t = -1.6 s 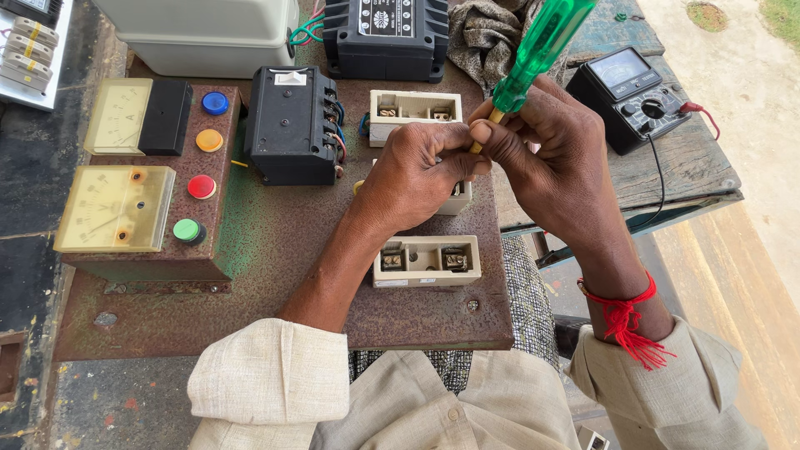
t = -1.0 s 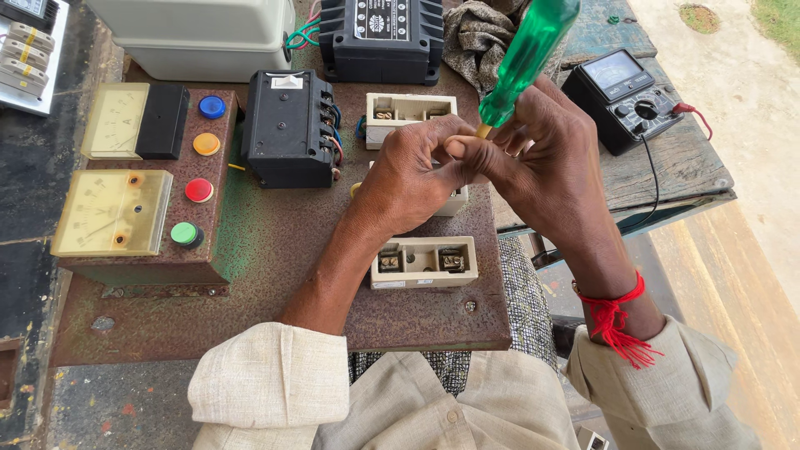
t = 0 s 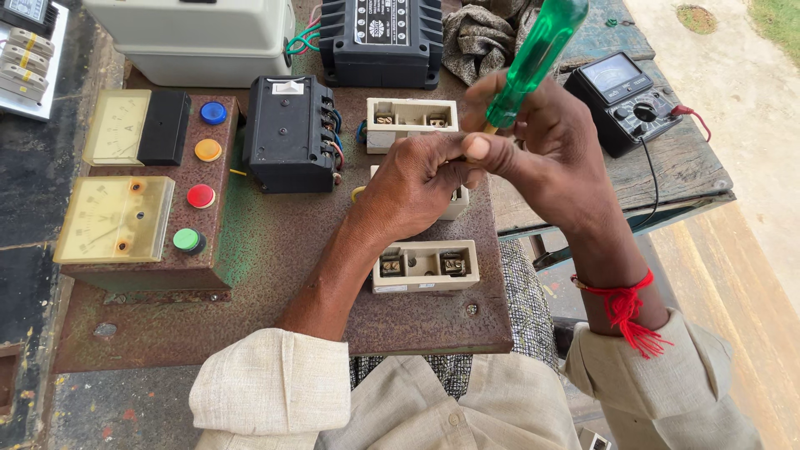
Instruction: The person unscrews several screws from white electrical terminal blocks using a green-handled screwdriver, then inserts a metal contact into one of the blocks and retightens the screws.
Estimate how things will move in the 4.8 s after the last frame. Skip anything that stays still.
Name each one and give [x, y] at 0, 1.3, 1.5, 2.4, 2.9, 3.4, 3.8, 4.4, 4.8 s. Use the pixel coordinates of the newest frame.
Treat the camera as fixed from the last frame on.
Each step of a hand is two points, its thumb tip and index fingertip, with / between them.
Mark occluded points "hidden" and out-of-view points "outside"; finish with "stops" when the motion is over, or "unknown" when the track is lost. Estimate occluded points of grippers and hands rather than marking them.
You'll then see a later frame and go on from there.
green-handled screwdriver: [509, 100] [464, 73] [481, 81] [604, 89] [598, 96] [576, 131] [579, 142] [497, 110] [501, 108]
left hand: [480, 170]/[485, 155] [441, 141]/[444, 142] [453, 159]/[452, 149] [434, 186]/[440, 181] [437, 185]/[440, 185] [433, 189]/[440, 185] [436, 189]/[439, 185] [428, 189]/[442, 177] [467, 176]/[469, 148]
right hand: [471, 146]/[471, 105] [518, 172]/[512, 161] [510, 158]/[505, 147] [601, 94]/[578, 93] [573, 106]/[556, 103] [533, 144]/[544, 127] [540, 153]/[547, 136] [454, 149]/[473, 125] [443, 144]/[467, 117]

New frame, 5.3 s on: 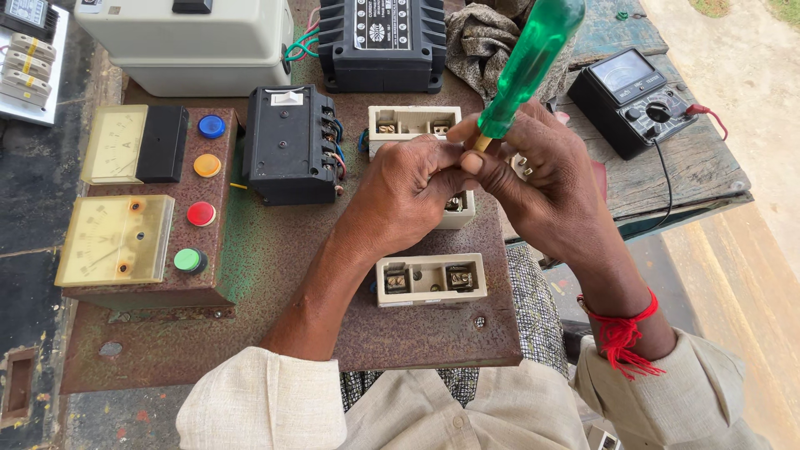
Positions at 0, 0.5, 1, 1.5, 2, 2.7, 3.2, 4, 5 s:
green-handled screwdriver: [502, 112] [498, 114] [496, 109] [507, 110] [510, 113] [527, 86] [469, 73] [403, 62] [574, 66]
left hand: [477, 179]/[480, 161] [478, 183]/[473, 162] [479, 177]/[475, 166] [479, 178]/[478, 164] [481, 185]/[483, 163] [477, 183]/[471, 173] [460, 177]/[470, 161] [419, 134]/[421, 137] [423, 133]/[423, 122]
right hand: [459, 168]/[470, 149] [444, 161]/[482, 145] [448, 164]/[477, 144] [459, 166]/[476, 146] [459, 153]/[468, 99] outside/[495, 86] [419, 50]/[440, 91] [520, 165]/[520, 155] [592, 53]/[576, 51]

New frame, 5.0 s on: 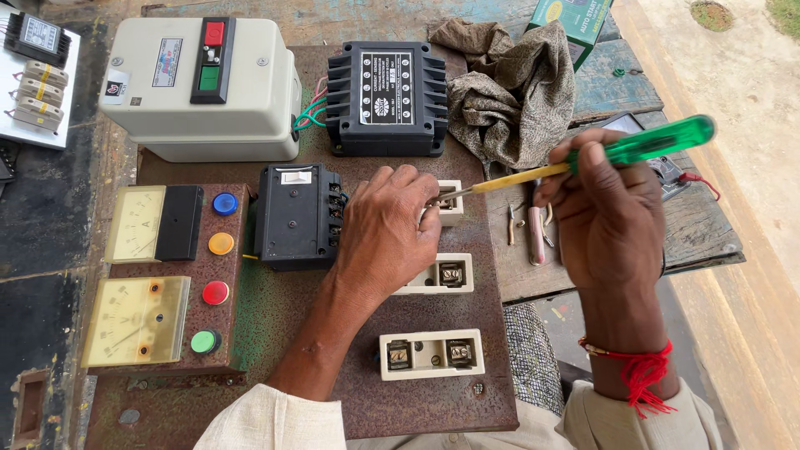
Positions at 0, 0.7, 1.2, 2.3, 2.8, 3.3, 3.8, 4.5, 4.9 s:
green-handled screwdriver: [578, 162] [618, 167] [587, 162] [551, 143] [548, 142] [521, 136] [505, 130] [504, 123] [494, 122]
left hand: [430, 209]/[430, 199] [439, 199]/[449, 198] [440, 201]/[449, 194] [442, 199]/[450, 195] [447, 196]/[456, 196] [442, 200]/[456, 190] [455, 191]/[466, 170] [473, 186]/[469, 173] [477, 184]/[479, 163]
right hand: [595, 154]/[580, 148] [613, 162]/[602, 160] [561, 165]/[555, 159] [523, 156]/[518, 147] [516, 157]/[512, 147] [490, 170]/[488, 146] [463, 171]/[477, 151] [456, 168]/[471, 147] [458, 168]/[469, 148]

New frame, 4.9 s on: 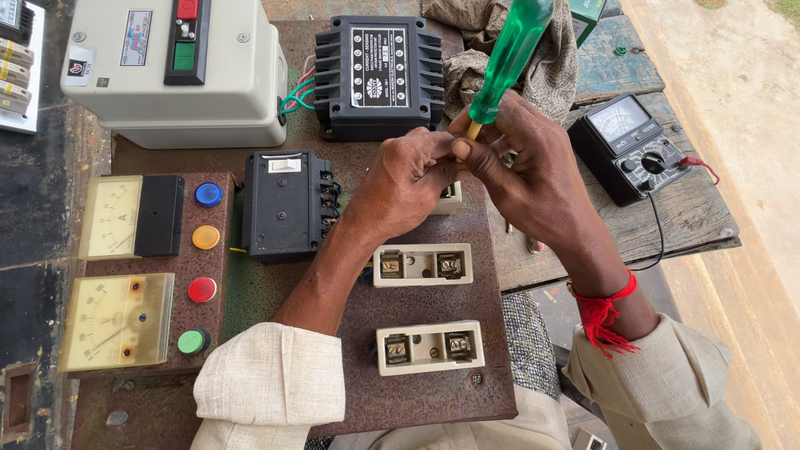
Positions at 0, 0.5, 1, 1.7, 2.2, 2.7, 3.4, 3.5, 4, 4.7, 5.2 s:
green-handled screwdriver: [488, 103] [482, 109] [493, 116] [495, 113] [498, 114] [507, 112] [509, 81] [503, 95] [492, 89] [452, 95] [394, 84]
left hand: [470, 169]/[472, 147] [469, 172]/[473, 154] [471, 170]/[466, 151] [479, 180]/[478, 155] [472, 169]/[469, 164] [475, 173]/[478, 156] [469, 167]/[467, 164] [467, 169]/[469, 164] [465, 165]/[464, 165] [454, 165]/[456, 168] [431, 136]/[441, 144]
right hand: [449, 154]/[461, 132] [451, 152]/[456, 136] [447, 155]/[473, 133] [446, 147]/[477, 121] [452, 150]/[470, 123] [459, 144]/[468, 122] [468, 24]/[477, 91] [458, 33]/[477, 100] [444, 45]/[462, 107] [407, 94]/[439, 91] [521, 212]/[517, 200]

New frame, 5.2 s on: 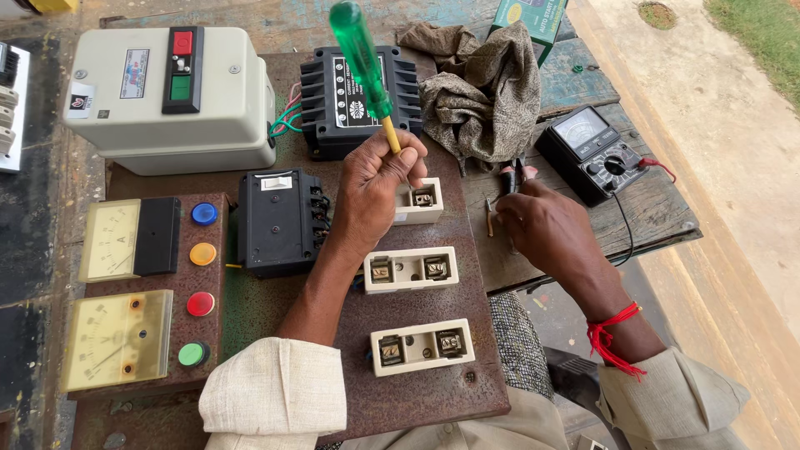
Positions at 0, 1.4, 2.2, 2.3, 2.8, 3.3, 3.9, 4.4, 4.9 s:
green-handled screwdriver: [380, 105] [540, 122] [570, 130] [565, 129] [525, 134] [488, 126] [463, 122] [467, 122] [457, 113]
left hand: [416, 149]/[425, 156] [418, 193]/[419, 183] [423, 190]/[421, 193] [422, 192]/[422, 194] [414, 194]/[423, 190] [413, 193]/[423, 186] [409, 192]/[416, 189] [409, 191]/[419, 185] [406, 181]/[424, 160]
right hand: [503, 217]/[499, 206] [535, 116]/[523, 108] [562, 125]/[553, 118] [555, 127]/[541, 125] [506, 140]/[498, 134] [465, 141]/[461, 125] [426, 158]/[440, 139] [424, 162]/[432, 153] [416, 162]/[437, 150]

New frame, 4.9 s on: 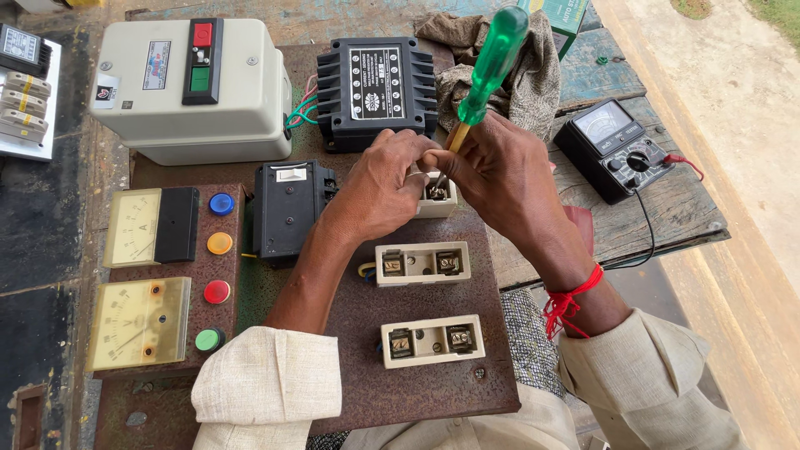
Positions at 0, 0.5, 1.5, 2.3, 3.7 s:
green-handled screwdriver: [472, 108] [481, 119] [463, 123] [467, 123] [485, 105]
left hand: [418, 177]/[437, 156] [453, 171]/[447, 155] [457, 173]/[458, 158] [456, 167]/[459, 158] [470, 177]/[461, 171]
right hand: [430, 158]/[451, 146] [429, 171]/[457, 153] [433, 165]/[447, 150] [434, 160]/[455, 142] [450, 52]/[464, 106]

